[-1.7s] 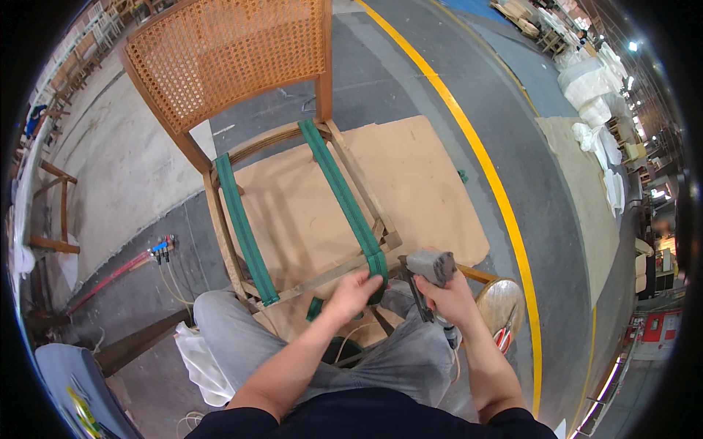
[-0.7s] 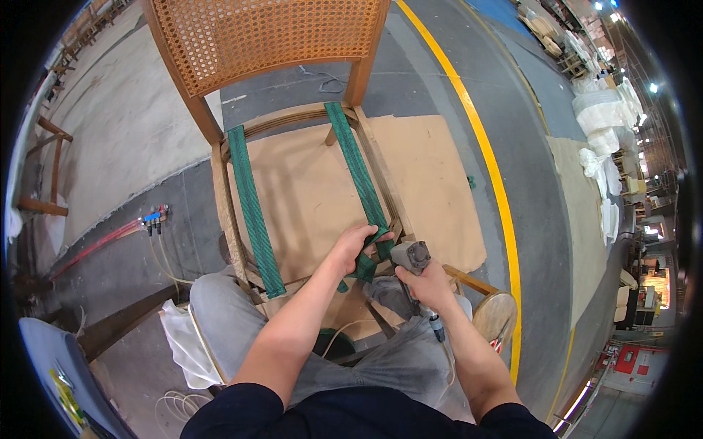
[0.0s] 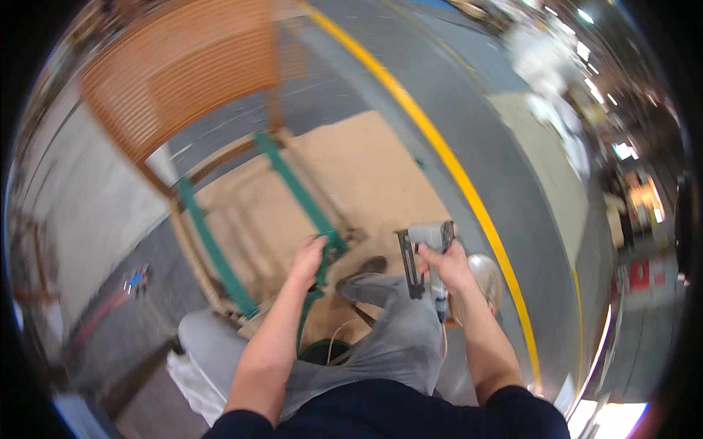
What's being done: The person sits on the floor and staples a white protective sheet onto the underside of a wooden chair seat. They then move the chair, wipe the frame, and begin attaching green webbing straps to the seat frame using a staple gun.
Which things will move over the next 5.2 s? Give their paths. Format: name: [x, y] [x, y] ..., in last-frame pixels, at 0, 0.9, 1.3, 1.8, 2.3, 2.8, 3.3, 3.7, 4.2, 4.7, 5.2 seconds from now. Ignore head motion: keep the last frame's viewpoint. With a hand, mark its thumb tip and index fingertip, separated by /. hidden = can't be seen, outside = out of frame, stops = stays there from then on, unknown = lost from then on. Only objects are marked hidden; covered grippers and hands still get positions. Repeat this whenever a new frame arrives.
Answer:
pneumatic staple gun: [426, 250] [478, 284] stops
red-handled scissors: [486, 308] [486, 308] [489, 311] [435, 280] [371, 290] [499, 304] [491, 327] stops
long green webbing strap: [324, 261] [322, 279] [336, 304] [328, 306] [324, 312] [344, 308] [344, 295] [339, 253] [366, 236] [374, 241] [343, 319]
left hand: [322, 235]/[329, 238] [322, 258]/[327, 261] [336, 296]/[340, 291] [332, 273]/[335, 279] [329, 280]/[333, 283] [334, 284]/[342, 267] [376, 285]/[361, 265] [287, 276]/[280, 266] [345, 305]/[346, 287] [343, 337]/[356, 302] [300, 256]/[303, 229]
right hand: [419, 245]/[417, 245] [479, 278]/[481, 286] [481, 315]/[492, 303] [427, 294]/[431, 271] [373, 291]/[363, 282] [492, 295]/[505, 290] [408, 307]/[414, 277] [365, 254]/[351, 256] [416, 164]/[399, 163] [452, 153]/[442, 157] [356, 273]/[345, 297]

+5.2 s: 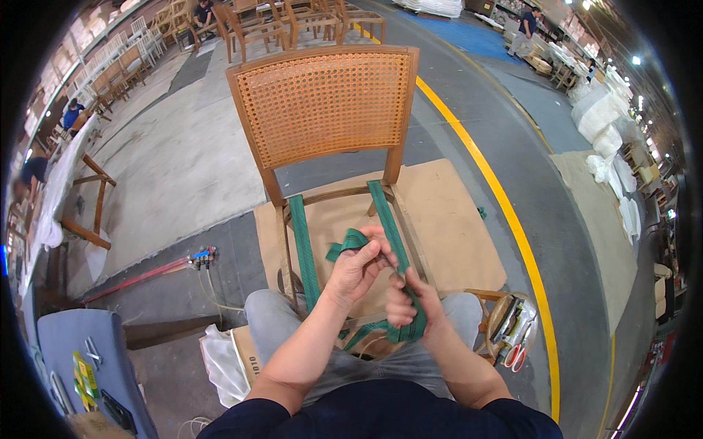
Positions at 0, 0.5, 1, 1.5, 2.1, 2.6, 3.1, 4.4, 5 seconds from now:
pneumatic staple gun: [514, 323] [514, 323] [514, 323] [514, 323] [514, 323] [514, 323] [514, 323] [409, 204] [352, 189]
long green webbing strap: [398, 302] [360, 291] [362, 301] [358, 299] [354, 268] [352, 257] stops
left hand: [378, 242]/[383, 227] [352, 268]/[359, 272] [353, 296]/[356, 296] [353, 289]/[352, 293] [345, 233]/[343, 228] [338, 212]/[334, 197] [335, 215]/[330, 195] [342, 217]/[335, 194] [346, 219]/[339, 193]
right hand: [415, 268]/[403, 284] [379, 315]/[371, 307] [367, 303]/[363, 303] [361, 287]/[359, 278] [353, 230]/[353, 226] [342, 193]/[344, 194] [419, 197]/[416, 198] [402, 201]/[408, 205] [343, 189]/[347, 193]

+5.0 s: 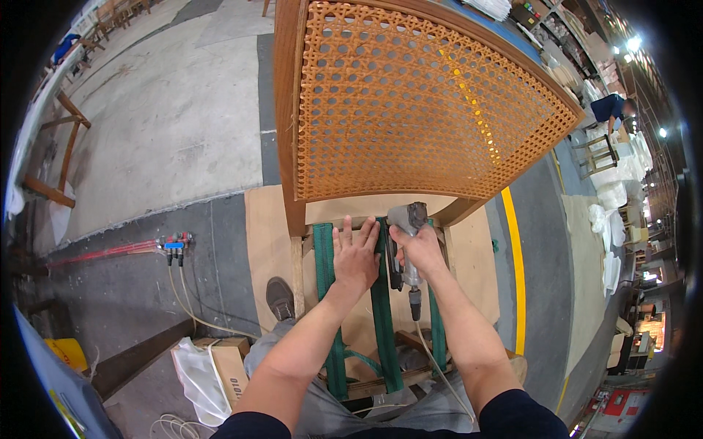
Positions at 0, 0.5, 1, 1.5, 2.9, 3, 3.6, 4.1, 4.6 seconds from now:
pneumatic staple gun: [406, 233] [401, 231] [395, 233] [404, 233] [501, 379] [502, 376] [506, 385] stops
long green webbing strap: [382, 313] [383, 309] [385, 310] [388, 309] [378, 325] [378, 320] [376, 305] [376, 303] [375, 289]
left hand: [378, 256]/[377, 221] [373, 248]/[365, 244] [375, 251]/[368, 253] [377, 250]/[370, 253] [388, 374]/[396, 378] [389, 372]/[397, 375] [394, 347]/[404, 348] [393, 376]/[384, 374] [398, 359]/[373, 352]
right hand: [391, 226]/[393, 230] [386, 228]/[390, 233] [380, 230]/[385, 236] [387, 230]/[393, 236] [513, 371]/[510, 371] [512, 374]/[512, 375] [471, 360]/[466, 354] [376, 358]/[375, 363] [378, 351]/[377, 353]

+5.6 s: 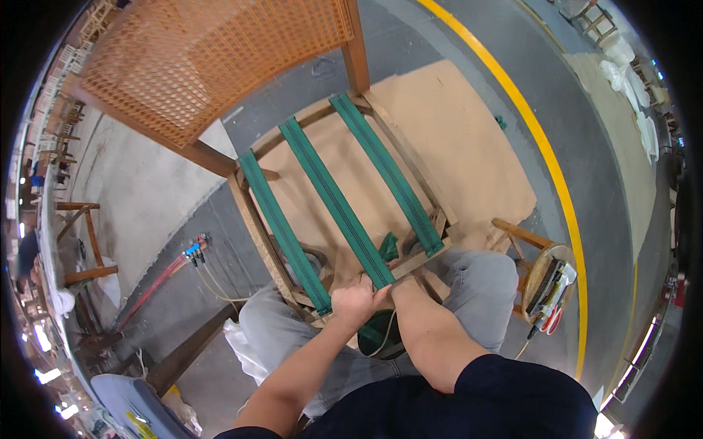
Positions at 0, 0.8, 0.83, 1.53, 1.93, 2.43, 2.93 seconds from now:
long green webbing strap: [338, 209] [315, 234] [315, 233] [323, 224] [339, 206] [341, 198] [349, 194]
left hand: [387, 285]/[367, 282] [375, 274]/[368, 275] [375, 273]/[368, 277] [381, 266]/[380, 277] [385, 263]/[384, 259] [388, 249]/[385, 261] [396, 258]/[397, 259]
right hand: [400, 243]/[381, 249] [377, 241]/[370, 251] [373, 238]/[366, 248] [339, 234]/[337, 243] [407, 291]/[412, 293] [549, 286]/[554, 287] [552, 279]/[558, 264]

